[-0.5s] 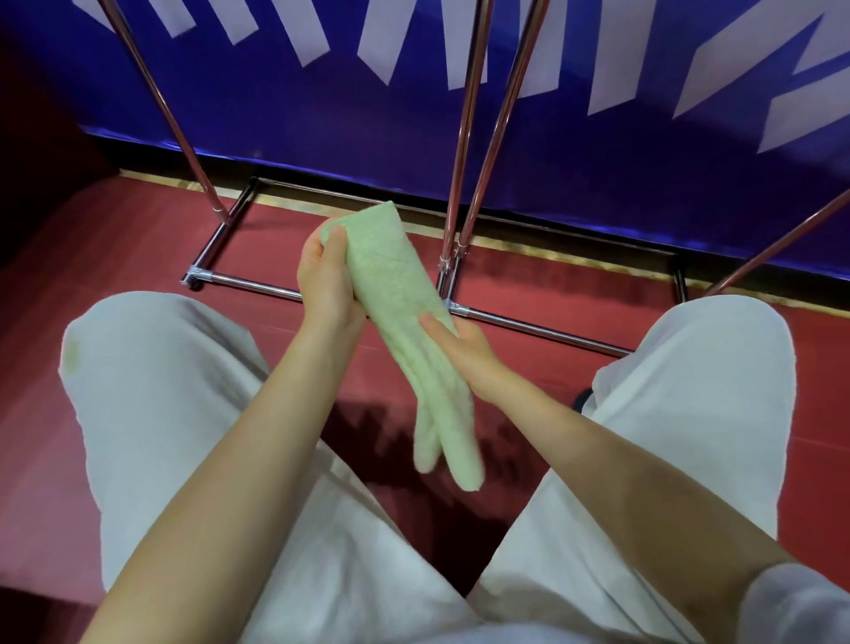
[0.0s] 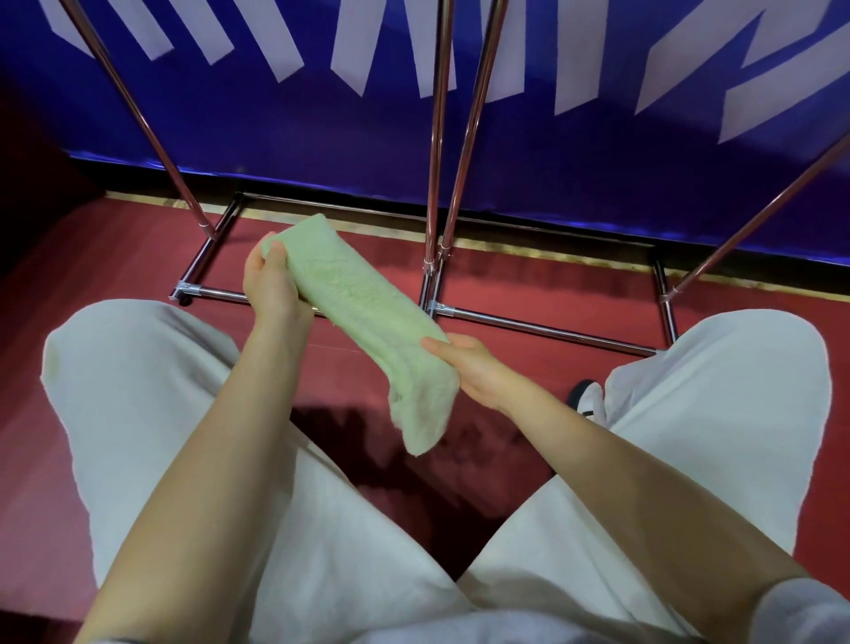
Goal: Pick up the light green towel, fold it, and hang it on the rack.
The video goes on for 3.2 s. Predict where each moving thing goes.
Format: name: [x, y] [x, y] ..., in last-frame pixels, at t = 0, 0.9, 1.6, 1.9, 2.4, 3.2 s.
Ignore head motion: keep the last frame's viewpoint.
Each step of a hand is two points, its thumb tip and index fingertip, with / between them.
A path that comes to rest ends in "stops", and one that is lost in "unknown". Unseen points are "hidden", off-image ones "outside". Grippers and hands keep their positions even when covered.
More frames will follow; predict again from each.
light green towel: [372, 319] [731, 220] outside outside outside outside
left hand: [283, 249]/[286, 237] [693, 177]/[700, 206] outside outside outside outside
right hand: [423, 342]/[413, 345] [746, 142]/[734, 153] outside outside outside outside

